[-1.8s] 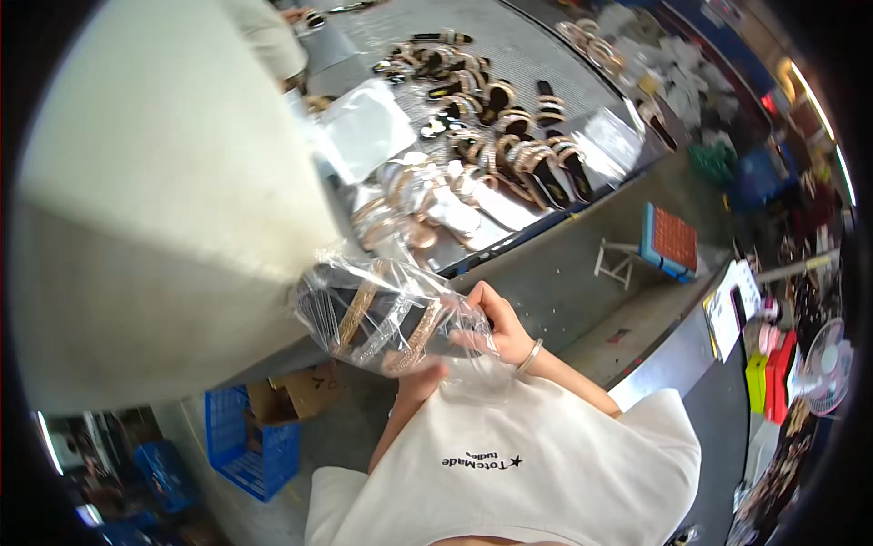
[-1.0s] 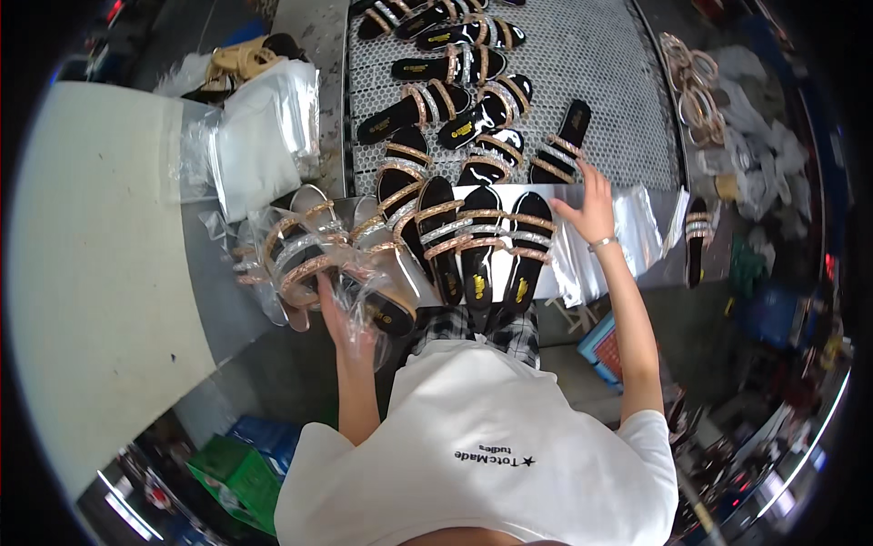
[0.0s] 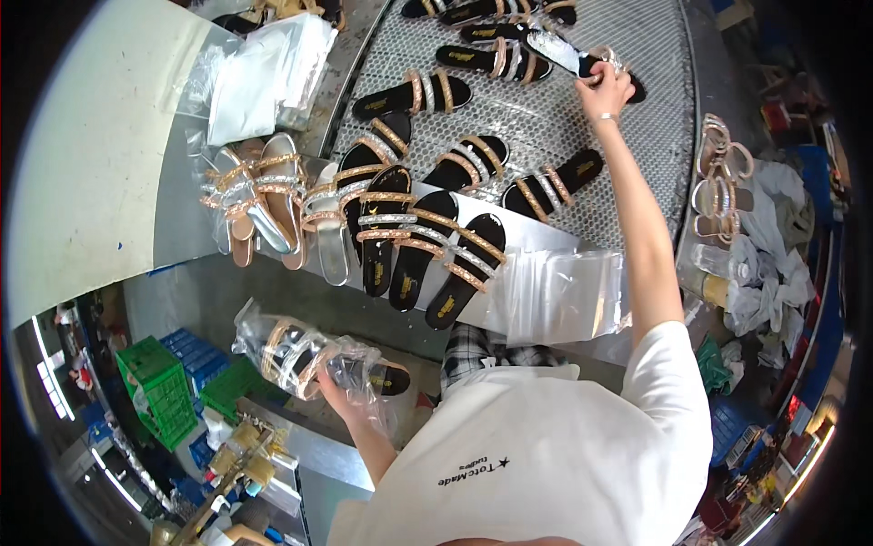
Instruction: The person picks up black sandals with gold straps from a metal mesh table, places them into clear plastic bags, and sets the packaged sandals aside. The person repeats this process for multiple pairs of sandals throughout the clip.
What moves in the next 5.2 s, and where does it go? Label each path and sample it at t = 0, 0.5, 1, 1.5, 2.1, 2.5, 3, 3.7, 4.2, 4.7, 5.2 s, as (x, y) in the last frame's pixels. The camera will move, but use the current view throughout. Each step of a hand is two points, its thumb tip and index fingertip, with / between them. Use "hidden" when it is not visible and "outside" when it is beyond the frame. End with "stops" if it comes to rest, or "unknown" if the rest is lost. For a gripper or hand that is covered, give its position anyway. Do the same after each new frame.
black sandal in clear plastic bag: (325, 363) (437, 204) (492, 329) (291, 544) (357, 526) stops
black sandal with gold straps: (584, 63) (524, 315) (446, 321) outside (320, 513) (320, 513) (320, 513) (320, 513) (320, 513) (320, 513) hidden
black sandal with gold straps: (552, 184) (552, 184) (552, 184) (552, 184) (552, 184) (552, 184) (538, 183) (572, 288) (565, 293) (448, 312) (390, 330)
clear plastic bag: hidden hidden hidden (569, 308) (571, 292) (536, 304) (515, 294) (522, 300) (559, 303) (426, 305) (373, 333)
left hand: (322, 362)/(328, 343) (425, 318)/(488, 278) (488, 426)/(481, 369) outside (555, 285)/(541, 287) (504, 308)/(509, 309) (479, 299)/(492, 310) (517, 267)/(523, 277) (582, 331)/(593, 321) (413, 337)/(417, 303) (357, 362)/(371, 341)
right hand: (579, 83)/(594, 73) (592, 295)/(585, 269) (603, 379)/(609, 346) (635, 289)/(638, 276) (591, 297)/(592, 287) (536, 291)/(537, 287) (567, 195)/(555, 160) (602, 303)/(596, 277) (584, 322)/(576, 293) (501, 282)/(481, 248) (398, 160)/(400, 138)

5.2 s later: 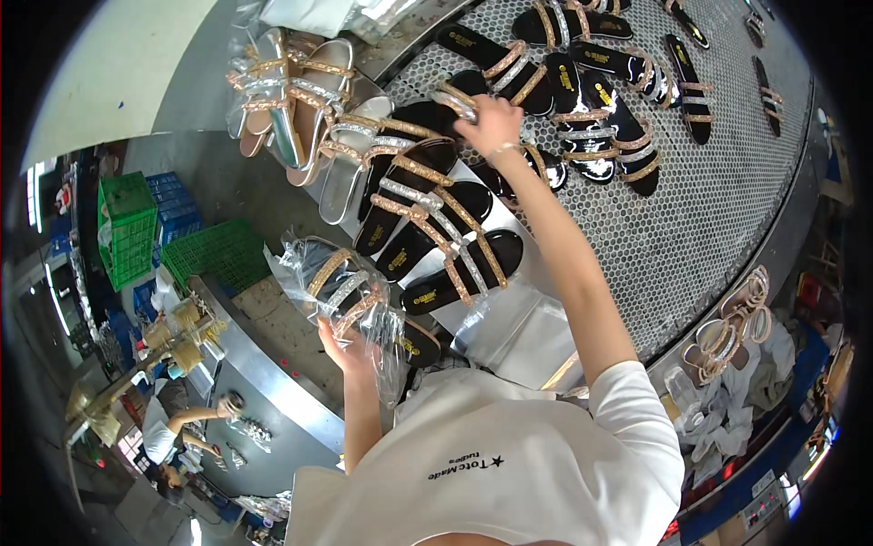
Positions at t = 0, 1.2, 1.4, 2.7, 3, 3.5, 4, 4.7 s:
black sandal with gold straps: (362, 303) (513, 394) (503, 404) (309, 487) (314, 491) (349, 479) (385, 441) (404, 466)
clear plastic bag: (344, 300) (520, 372) (501, 387) (285, 473) (286, 477) (338, 462) (391, 421) (408, 441)
black sandal with gold straps: (453, 102) (589, 462) (538, 441) (296, 490) (294, 494) (321, 481) (351, 441) (369, 464)
left hand: (315, 320)/(338, 300) (494, 404)/(484, 332) (519, 407)/(476, 339) (289, 489)/(294, 445) (290, 483)/(302, 459) (305, 450)/(337, 454) (335, 403)/(371, 413) (355, 435)/(376, 415)
right hand: (458, 125)/(472, 104) (650, 378)/(665, 384) (567, 367)/(581, 370) (388, 467)/(370, 468) (389, 467)/(377, 467) (400, 463)/(389, 464) (415, 454)/(411, 453) (403, 485)/(398, 489)

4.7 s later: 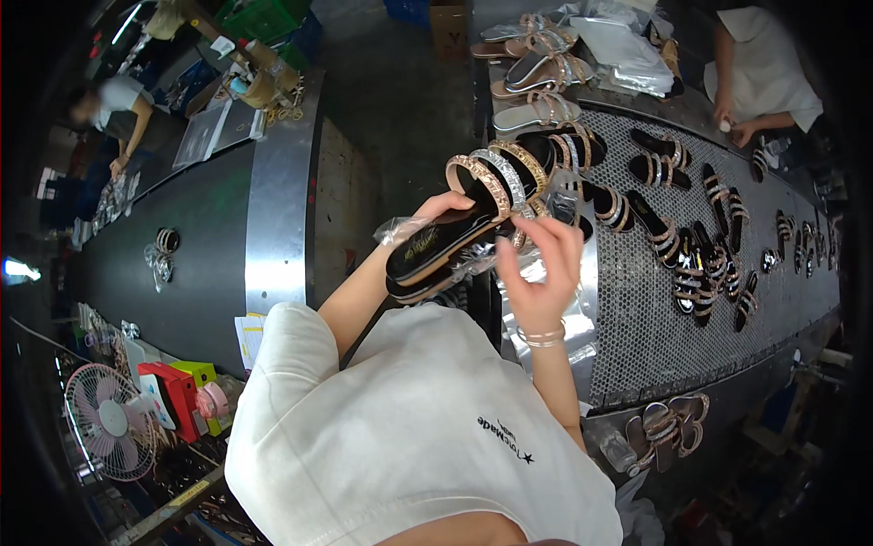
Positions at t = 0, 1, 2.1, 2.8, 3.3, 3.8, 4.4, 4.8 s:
black sandal with gold straps: (484, 255) (532, 211) (549, 200) (581, 287) (548, 263) (555, 250) (552, 235) (549, 225)
clear plastic bag: (525, 225) (557, 172) (567, 162) (600, 277) (559, 255) (570, 239) (565, 224) (557, 215)
black sandal with gold straps: (471, 218) (489, 192) (501, 181) (622, 365) (527, 434) (554, 452) (687, 545) (682, 540)
black sandal with gold straps: (573, 445) (573, 445) (573, 445) (573, 445) (573, 445) (580, 455) outside outside
left hand: (465, 198)/(493, 203) (471, 179)/(518, 183) (489, 177)/(528, 166) (578, 295)/(594, 273) (559, 253)/(564, 243) (566, 246)/(572, 238) (567, 228)/(569, 226) (561, 211)/(563, 214)
right hand: (512, 242)/(527, 226) (521, 254)/(547, 233) (552, 270)/(572, 268) (563, 377)/(589, 403) (493, 417)/(498, 448) (514, 433)/(525, 449) outside outside/(682, 545)

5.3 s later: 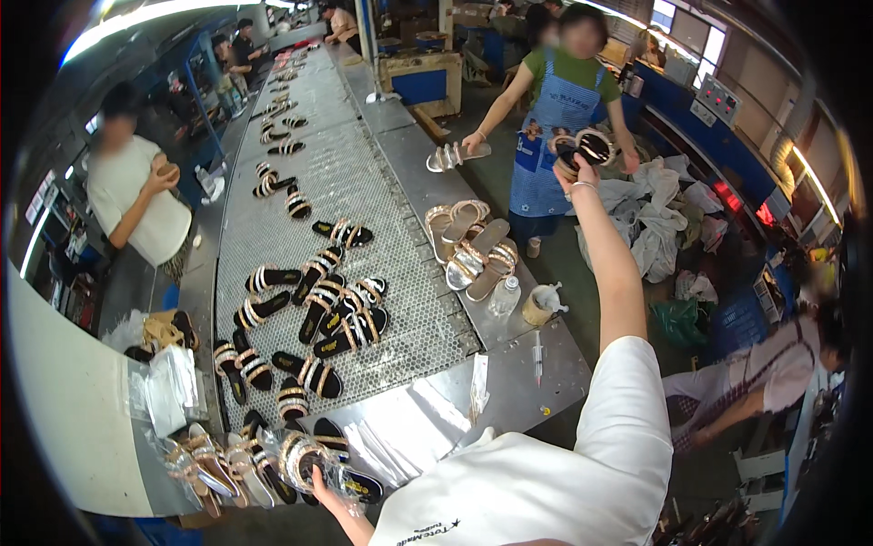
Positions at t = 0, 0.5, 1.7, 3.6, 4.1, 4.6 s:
black sandal with gold straps: (327, 471) (325, 473) (315, 459) (287, 324) (235, 437) (221, 446)
clear plastic bag: (314, 464) (313, 468) (303, 453) (281, 320) (229, 437) (213, 446)
black sandal with gold straps: (569, 152) (576, 167) hidden hidden hidden hidden
black sandal with gold straps: (292, 400) (292, 400) (292, 400) (292, 400) (298, 369) (290, 310)
black sandal with gold straps: (229, 371) (229, 371) (229, 371) (229, 371) (229, 371) (231, 390)
left hand: (313, 468)/(317, 460) (311, 474)/(318, 467) (307, 467)/(312, 461) (294, 332)/(290, 335) (258, 467)/(263, 460) (242, 475)/(250, 465)
right hand: (572, 153)/(584, 159) (587, 170)/(590, 171) (479, 190)/(485, 174) (339, 283)/(328, 262) (300, 361)/(292, 357) (244, 375)/(232, 363)

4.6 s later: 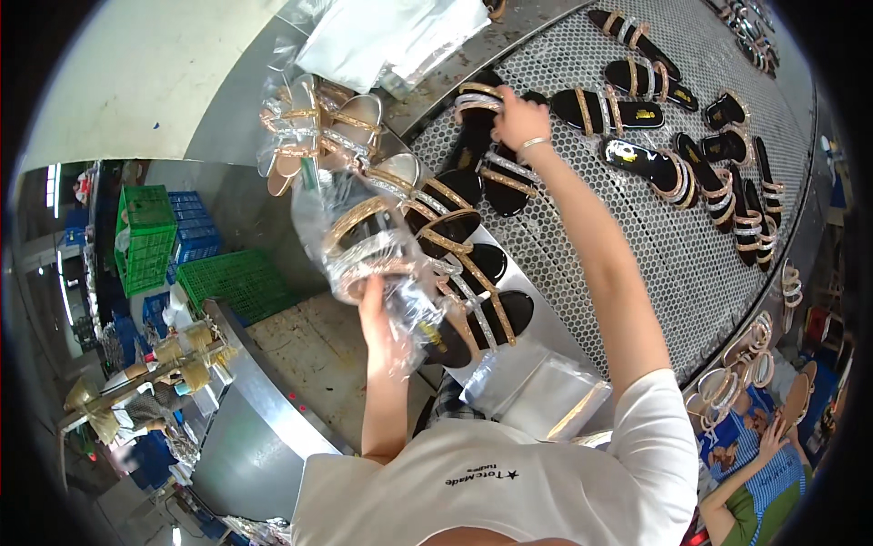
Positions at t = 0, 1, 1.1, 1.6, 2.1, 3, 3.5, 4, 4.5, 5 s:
black sandal with gold straps: (389, 266) (488, 336) (490, 345) (504, 338) (367, 391) (261, 467) stops
clear plastic bag: (371, 248) (470, 318) (472, 327) (487, 320) (365, 399) (261, 467) stops
black sandal with gold straps: (475, 123) (581, 429) (615, 452) (643, 427) (356, 376) (268, 470) stops
black sandal with gold straps: (510, 171) (510, 171) (510, 171) (510, 171) (510, 171) (557, 176) (594, 504) (600, 510) stops
clear plastic bag: hidden hidden hidden hidden hidden (537, 384) (537, 384) (549, 390) (526, 373) (512, 368)
left hand: (364, 277)/(389, 265) (474, 435)/(525, 438) (464, 446)/(514, 452) (492, 428)/(509, 396) (357, 443)/(365, 422) (558, 408)/(561, 400) (561, 409)/(561, 398) (554, 402)/(554, 400) (514, 397)/(515, 395) (481, 386)/(484, 380)
right hand: (505, 120)/(509, 90) (571, 499)/(609, 491) (598, 509)/(626, 517) (602, 508)/(636, 503) (448, 453)/(454, 417) (586, 192)/(574, 202) (626, 453)/(627, 456) (579, 421)/(589, 411) (520, 408)/(530, 401) (574, 400)/(583, 397)

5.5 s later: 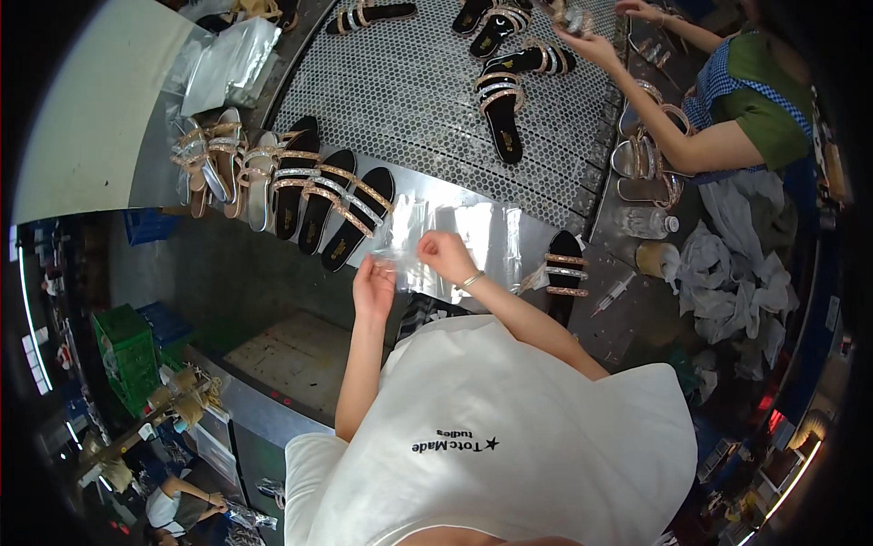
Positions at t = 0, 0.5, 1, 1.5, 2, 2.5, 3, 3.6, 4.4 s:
black sandal with gold straps: (563, 276) (563, 276) (563, 276) (563, 276) (563, 276) (563, 276) (572, 299) (399, 290) (238, 524)
clear plastic bag: (409, 253) (381, 246) (387, 215) (403, 212) (390, 221) (420, 235) (395, 249) (391, 251) (242, 522)
black sandal with gold straps: (501, 116) (499, 102) (524, 103) (458, 180) (448, 269) (434, 262) (399, 282) (381, 306) (241, 527)
left hand: (369, 256)/(374, 261) (332, 248)/(333, 258) (388, 224)/(396, 224) (403, 221)/(408, 214) (429, 241)/(434, 234) (387, 278)/(383, 256) (384, 261)/(397, 252) (405, 274)/(398, 248) (239, 510)/(238, 487)
right hand: (418, 255)/(422, 250) (491, 148)/(521, 134) (532, 178)/(501, 159) (513, 210)/(509, 178) (484, 269)/(475, 247) (437, 296)/(447, 258) (557, 282)/(563, 256) (440, 213)/(442, 172) (447, 197)/(450, 196)

